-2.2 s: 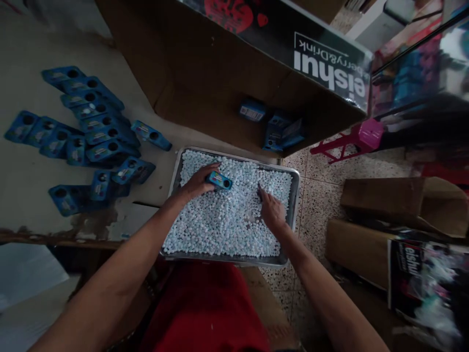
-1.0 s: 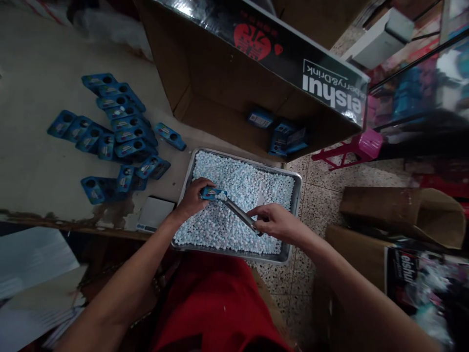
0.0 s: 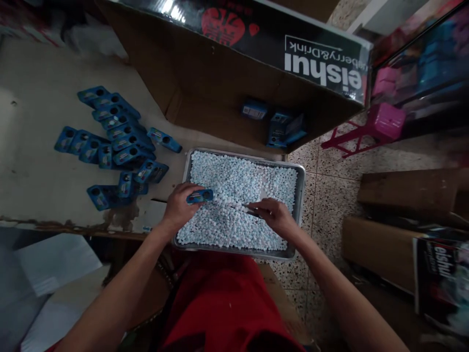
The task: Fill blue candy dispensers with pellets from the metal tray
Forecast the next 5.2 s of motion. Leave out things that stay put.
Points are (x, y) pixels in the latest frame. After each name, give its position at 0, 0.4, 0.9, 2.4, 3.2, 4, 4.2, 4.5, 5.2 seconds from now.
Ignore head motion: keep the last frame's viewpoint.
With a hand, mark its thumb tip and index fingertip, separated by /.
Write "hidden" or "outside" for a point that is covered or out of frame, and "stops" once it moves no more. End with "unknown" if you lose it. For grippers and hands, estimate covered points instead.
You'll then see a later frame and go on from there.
narrow metal scoop: (238, 206) (232, 203) (263, 216) (270, 190) (246, 191) (247, 210) (247, 211) (238, 203) (252, 204)
blue candy dispenser: (200, 197) (208, 197) (200, 195) (147, 151) stops
blue candy dispenser: (254, 110) (254, 110) (254, 110) (250, 109) (207, 176) (216, 188) (220, 192) (218, 193) (239, 183)
left hand: (202, 200)/(204, 191) (208, 200)/(210, 191) (206, 201)/(204, 191) (242, 119)/(237, 110) (217, 184)/(203, 175) (214, 188)/(220, 181) (213, 192)/(220, 185) (215, 193)/(219, 185) (242, 187)/(233, 178)
right hand: (258, 209)/(248, 207) (245, 204)/(240, 209) (277, 224)/(270, 221) (279, 204)/(277, 207) (251, 210)/(246, 210) (268, 223)/(262, 225) (258, 220)/(258, 223) (250, 217)/(246, 218) (252, 217)/(250, 218)

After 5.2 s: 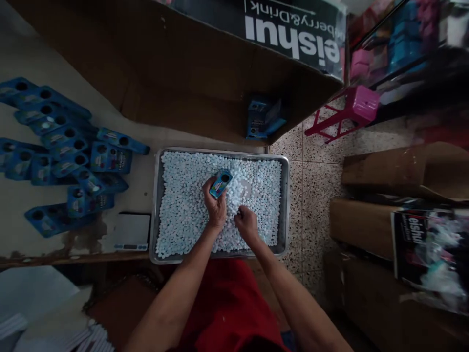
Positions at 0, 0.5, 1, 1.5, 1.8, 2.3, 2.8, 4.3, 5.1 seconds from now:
narrow metal scoop: (237, 203) (232, 210) (230, 215) (229, 203) (211, 202) (207, 215) (242, 235) (238, 202) (227, 206)
blue candy dispenser: (221, 183) (204, 187) (206, 196) (182, 203) (167, 209) (187, 206) (167, 212) (180, 205) (174, 207)
left hand: (222, 188)/(212, 179) (199, 192)/(203, 180) (201, 200)/(204, 189) (182, 209)/(177, 197) (168, 217)/(160, 205) (186, 212)/(184, 199) (170, 219)/(165, 205) (181, 215)/(179, 200) (175, 214)/(172, 202)
right hand: (238, 217)/(236, 218) (246, 227)/(242, 226) (240, 227)/(238, 226) (236, 207)/(232, 208) (220, 201)/(215, 199) (225, 217)/(220, 224) (255, 235)/(251, 240) (251, 204)/(246, 202) (247, 208)/(242, 210)

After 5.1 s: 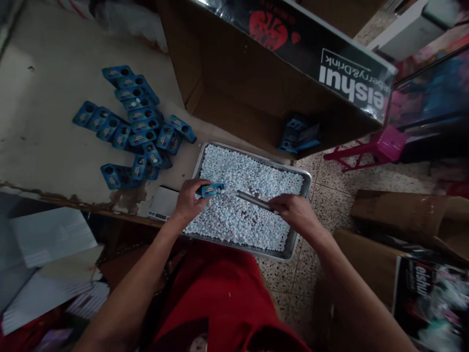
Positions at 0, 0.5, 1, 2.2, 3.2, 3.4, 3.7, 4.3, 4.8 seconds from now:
narrow metal scoop: (255, 200) (266, 207) (267, 204) (259, 183) (253, 196) (254, 195) (271, 204) (258, 201) (255, 200)
blue candy dispenser: (211, 190) (217, 191) (176, 157) stops
blue candy dispenser: (309, 136) (309, 136) hidden (232, 160) (234, 178) (236, 179) (229, 172) (246, 174) (238, 177)
left hand: (212, 196)/(211, 185) (216, 197)/(214, 184) (201, 161)/(192, 144) (235, 167)/(232, 160) (221, 183)/(237, 172) (224, 182)/(238, 173) (229, 177)/(226, 165) (248, 180)/(243, 168) (229, 181)/(238, 171)
right hand: (273, 206)/(267, 206) (277, 218)/(274, 218) (270, 216)/(268, 215) (266, 195)/(261, 188) (264, 210)/(258, 208) (263, 208)/(260, 209) (277, 222)/(274, 217) (258, 217)/(256, 214) (267, 215)/(261, 210)

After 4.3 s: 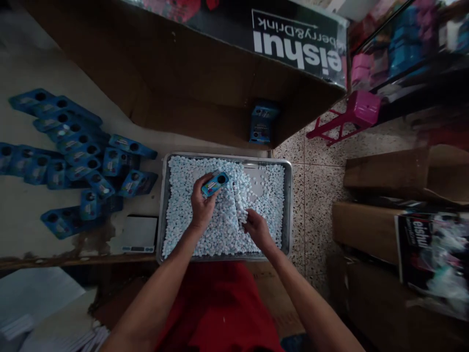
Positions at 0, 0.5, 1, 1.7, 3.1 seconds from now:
narrow metal scoop: (241, 205) (231, 210) (243, 210) (242, 205) (251, 215)
blue candy dispenser: (215, 184) (203, 190) (200, 190) (225, 183) (185, 208)
left hand: (221, 188)/(212, 177) (201, 195)/(207, 182) (205, 195)/(204, 183) (229, 189)/(221, 177) (194, 214)/(192, 202)
right hand: (244, 223)/(242, 221) (247, 224)/(241, 219) (256, 228)/(253, 222) (246, 218)/(243, 209) (265, 220)/(257, 219)

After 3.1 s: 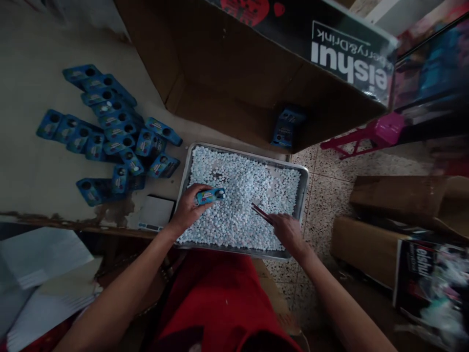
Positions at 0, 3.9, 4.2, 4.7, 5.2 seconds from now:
narrow metal scoop: (262, 213) hidden (253, 183) (250, 197) (251, 205)
blue candy dispenser: (210, 196) (104, 206) stops
blue candy dispenser: (292, 116) (218, 165) (207, 182) (234, 179) (228, 181)
left hand: (213, 203)/(212, 191) (223, 173)/(214, 164) (215, 187)/(205, 177) (238, 185)/(230, 177) (219, 185)/(225, 175)

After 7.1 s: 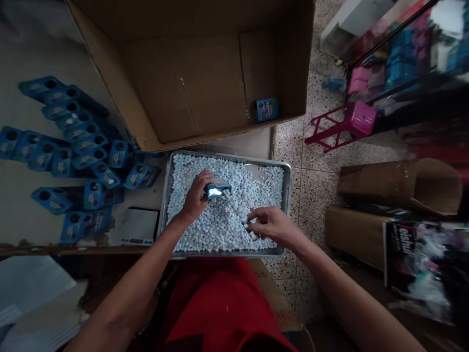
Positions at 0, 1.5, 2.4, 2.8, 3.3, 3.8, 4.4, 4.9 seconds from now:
narrow metal scoop: (240, 214) (231, 204) (261, 214) (236, 212) (234, 218) (242, 217) (248, 215) (253, 212)
blue candy dispenser: (217, 191) (206, 184) (195, 192) (198, 198) (202, 205) (193, 202) (192, 198) (152, 209)
left hand: (208, 195)/(216, 184) (206, 191)/(202, 180) (203, 201)/(197, 190) (202, 206)/(193, 196) (197, 211)/(197, 200) (190, 210)/(196, 197) (195, 206)/(192, 195) (158, 213)/(145, 206)
right hand: (250, 228)/(244, 223) (245, 224)/(237, 215) (270, 230)/(266, 223) (242, 218)/(236, 212) (250, 226)/(241, 222) (262, 226)/(252, 223) (260, 226)/(254, 221) (264, 224)/(261, 220)

